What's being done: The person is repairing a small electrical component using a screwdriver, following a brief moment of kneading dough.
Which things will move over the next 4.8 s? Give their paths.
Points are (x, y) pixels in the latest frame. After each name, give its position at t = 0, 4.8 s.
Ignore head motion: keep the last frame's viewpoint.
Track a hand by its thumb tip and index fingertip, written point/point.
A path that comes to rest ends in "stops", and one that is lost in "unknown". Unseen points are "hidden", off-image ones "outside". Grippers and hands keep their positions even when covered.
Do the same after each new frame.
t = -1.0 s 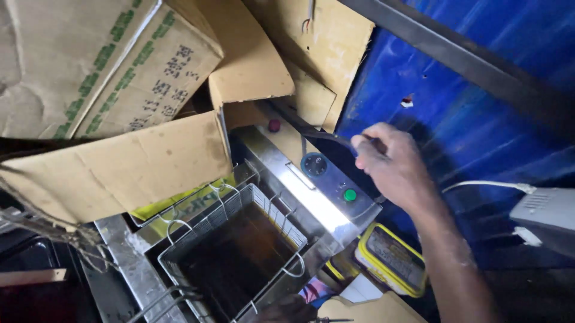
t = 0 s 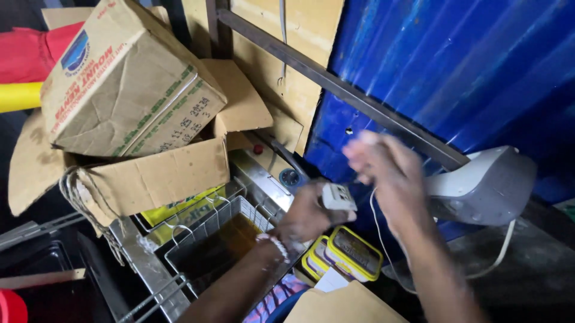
white circuit breaker: (338, 197) outside
black power cable: (301, 163) outside
left hand: (349, 219)/(343, 200) (176, 314)/(219, 306)

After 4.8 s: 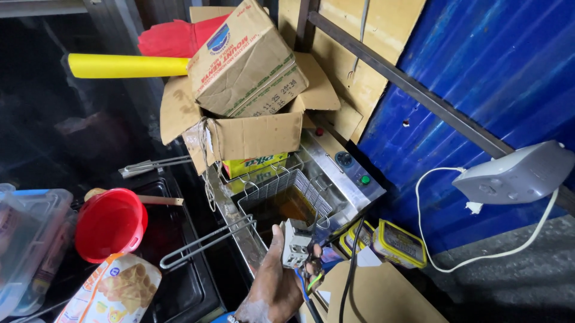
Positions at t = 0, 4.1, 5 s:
white circuit breaker: (296, 243) (304, 252) (312, 266)
black power cable: (350, 274) (354, 291) (365, 282)
left hand: (275, 227)/(303, 229) (288, 234)/(311, 238) (316, 257)/(323, 256)

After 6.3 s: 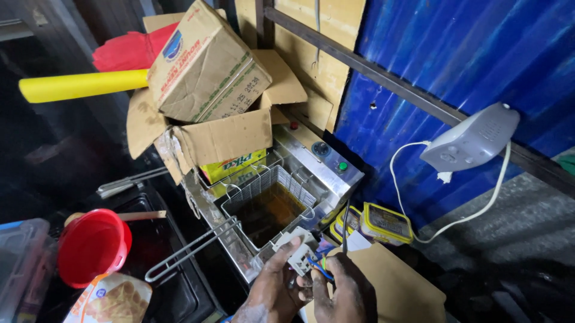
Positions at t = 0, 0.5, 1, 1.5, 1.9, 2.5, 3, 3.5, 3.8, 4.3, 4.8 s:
white circuit breaker: (299, 251) (304, 252) (306, 254) (307, 253) (307, 252) (312, 255) (312, 257) (315, 255) (303, 245) stops
clear-handled tester screwdriver: (345, 235) (343, 236) (342, 242) (352, 243) (362, 262) (354, 262) (346, 260) (364, 259) (350, 301) (355, 299) (357, 290)
black power cable: (345, 249) (338, 271) (341, 254) (331, 264) (332, 261) (333, 259) (332, 258) (334, 259) (333, 267) (340, 267) (342, 265)
left hand: (300, 237)/(308, 247) (295, 232)/(316, 240) (293, 234)/(334, 256) (292, 238)/(328, 245) (293, 234)/(319, 253) (300, 236)/(327, 257) (299, 236)/(326, 252) (299, 235)/(326, 256) (289, 232)/(314, 245) (295, 229)/(312, 234) (294, 228)/(306, 232)
right hand: (317, 270)/(323, 270) (334, 268)/(335, 257) (323, 273)/(323, 271) (356, 262)/(354, 255) (374, 260)/(368, 254) (359, 265)/(351, 253) (356, 262)/(348, 261) (367, 262)/(376, 246) (333, 304)/(333, 296) (333, 287)/(329, 285) (336, 282)/(335, 288)

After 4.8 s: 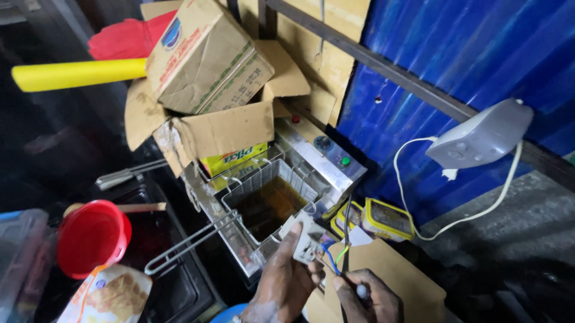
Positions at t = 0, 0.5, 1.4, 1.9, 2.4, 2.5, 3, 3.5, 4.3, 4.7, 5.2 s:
white circuit breaker: (304, 238) (306, 238) (299, 238) (309, 247) (309, 251) (310, 252) (304, 253) (305, 250) (305, 247) stops
clear-handled tester screwdriver: (360, 288) (357, 288) (371, 285) (379, 282) (361, 275) (358, 273) (349, 277) (351, 270) (351, 275) (346, 278) (351, 283)
black power cable: (345, 262) (344, 260) (338, 261) (338, 263) (335, 263) (336, 263) (333, 265) (330, 259) stops
left hand: (297, 224)/(309, 228) (304, 230)/(313, 235) (288, 229)/(307, 256) (298, 237)/(312, 260) (300, 239)/(310, 276) (300, 240)/(311, 274) (298, 241)/(306, 275) (299, 238)/(304, 274) (299, 234)/(300, 270) (296, 234)/(300, 265) (297, 231)/(298, 265)
right hand: (339, 280)/(338, 286) (334, 285)/(335, 285) (323, 298)/(316, 289) (388, 280)/(393, 277) (363, 279)/(364, 271) (363, 282)/(361, 270) (350, 280)/(368, 280) (352, 279)/(362, 261) (354, 284)/(352, 271) (347, 286)/(349, 269) (352, 288)/(358, 282)

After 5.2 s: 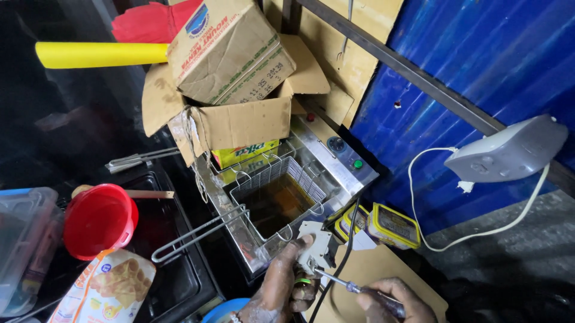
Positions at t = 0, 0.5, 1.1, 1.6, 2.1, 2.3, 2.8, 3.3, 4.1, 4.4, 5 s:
white circuit breaker: (315, 249) (321, 253) (321, 256) (313, 255) (311, 254) (306, 243) (294, 240) (303, 239) (300, 236) stops
clear-handled tester screwdriver: (359, 291) (363, 299) (356, 301) (350, 301) (346, 300) (343, 289) (352, 285) (352, 263) (352, 241) (353, 248) (351, 252)
black power cable: (343, 263) (345, 264) (344, 263) (341, 266) (339, 266) (337, 265) (339, 274) (340, 281) (339, 281) (341, 283) (347, 269)
left hand: (311, 234)/(310, 269) (317, 240)/(316, 271) (318, 241)/(314, 268) (309, 243)/(315, 251) (308, 243)/(311, 248) (300, 233)/(305, 249) (290, 235)/(315, 232) (302, 241)/(320, 248) (307, 248)/(311, 240) (304, 251)/(313, 241) (301, 244)/(312, 238)
right hand: (361, 296)/(367, 290) (371, 305)/(366, 292) (369, 318)/(357, 298) unknown

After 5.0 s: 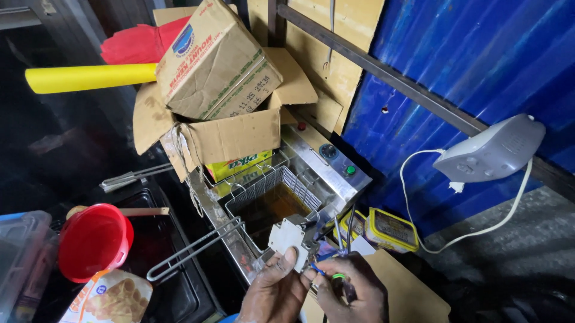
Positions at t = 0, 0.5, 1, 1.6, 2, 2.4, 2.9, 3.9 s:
white circuit breaker: (291, 242) (295, 244) (295, 244) (302, 242) (307, 244) (299, 245) (308, 252) (310, 255)
clear-handled tester screwdriver: (343, 256) (348, 258) (350, 259) (348, 258) (353, 259) (374, 271) (354, 270) (357, 276)
left hand: (295, 251)/(306, 244) (296, 252)/(311, 245) (297, 258)/(305, 238) (305, 254)/(298, 249) (309, 249)/(318, 250) (301, 255)/(316, 247) (305, 264)/(313, 254) (305, 268)/(317, 258)
right hand: (320, 276)/(317, 268) (320, 275)/(321, 271) (324, 276)/(321, 269) (325, 271)/(322, 266) (345, 277)/(334, 266) (388, 283)/(378, 268) (369, 273)/(356, 262) (358, 285)/(360, 271)

